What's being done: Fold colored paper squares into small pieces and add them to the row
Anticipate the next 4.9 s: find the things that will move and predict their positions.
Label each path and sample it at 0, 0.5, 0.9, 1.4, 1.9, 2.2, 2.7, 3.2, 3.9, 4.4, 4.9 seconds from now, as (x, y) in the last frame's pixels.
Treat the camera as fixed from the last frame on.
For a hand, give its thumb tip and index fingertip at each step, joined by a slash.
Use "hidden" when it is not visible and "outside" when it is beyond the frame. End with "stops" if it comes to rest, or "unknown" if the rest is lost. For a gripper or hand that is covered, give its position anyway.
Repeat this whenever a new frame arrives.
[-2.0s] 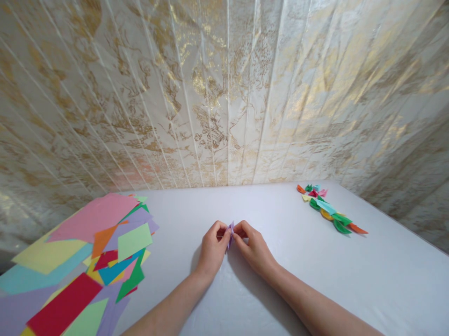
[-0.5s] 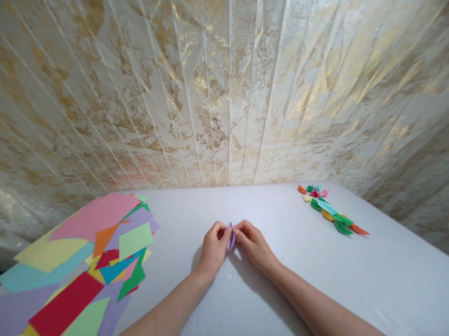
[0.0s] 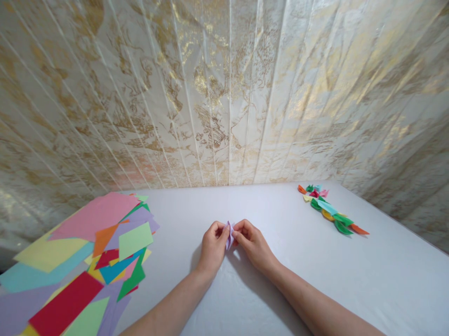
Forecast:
left hand: (231, 225)/(228, 234) (234, 230)/(235, 236) (235, 231)/(237, 234) (232, 232)/(236, 227) (232, 235)/(237, 231) (232, 236)/(239, 232) (236, 234)/(237, 228) (237, 235)/(236, 234) (233, 237)/(236, 234) (231, 234)/(232, 232) (234, 232)/(233, 233)
right hand: (232, 231)/(234, 234) (234, 228)/(239, 234) (235, 228)/(240, 234) (238, 226)/(237, 231) (237, 233)/(237, 236) (237, 232)/(238, 236) (240, 224)/(240, 235) (239, 234)/(238, 235) (242, 235)/(240, 233) (240, 231)/(237, 232) (241, 227)/(242, 226)

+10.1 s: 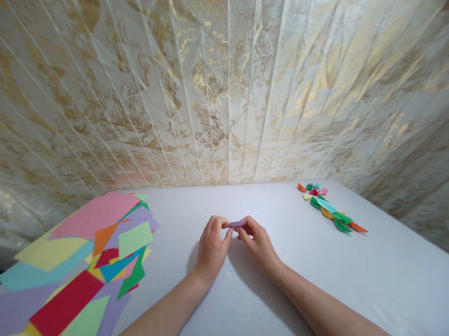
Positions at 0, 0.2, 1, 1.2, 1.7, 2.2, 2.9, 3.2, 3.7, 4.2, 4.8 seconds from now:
left hand: (227, 229)/(229, 228) (228, 229)/(231, 229) (231, 225)/(231, 227) (231, 225)/(232, 227) (232, 225)/(232, 227) (232, 225)/(233, 226) (232, 225)/(233, 225) (233, 225)/(233, 226) (235, 227)/(234, 228) stops

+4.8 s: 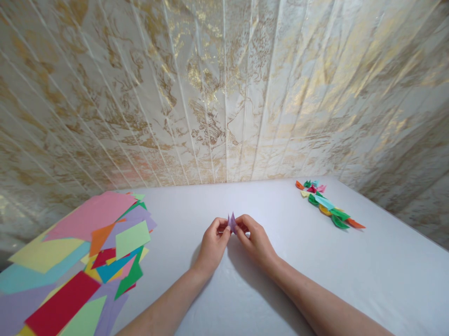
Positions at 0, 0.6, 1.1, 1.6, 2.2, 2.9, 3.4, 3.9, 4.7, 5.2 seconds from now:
small lavender folded paper: (232, 224) (233, 224) (232, 225) (233, 225) (233, 229) (231, 231) (227, 233) (229, 230) stops
left hand: (232, 227)/(232, 227) (231, 227)/(233, 228) (226, 228)/(232, 228) (230, 227)/(232, 228) (233, 226)/(232, 232) (232, 223)/(230, 230) (226, 217)/(222, 233) (223, 214)/(225, 230) (229, 222)/(227, 228) (230, 222)/(228, 229)
right hand: (237, 228)/(233, 230) (236, 227)/(236, 223) (238, 229)/(236, 230) (237, 227)/(234, 229) (234, 226)/(238, 234) (227, 231)/(233, 242) (224, 236)/(232, 246) (226, 232)/(234, 244) (238, 230)/(231, 227) (236, 234)/(229, 228)

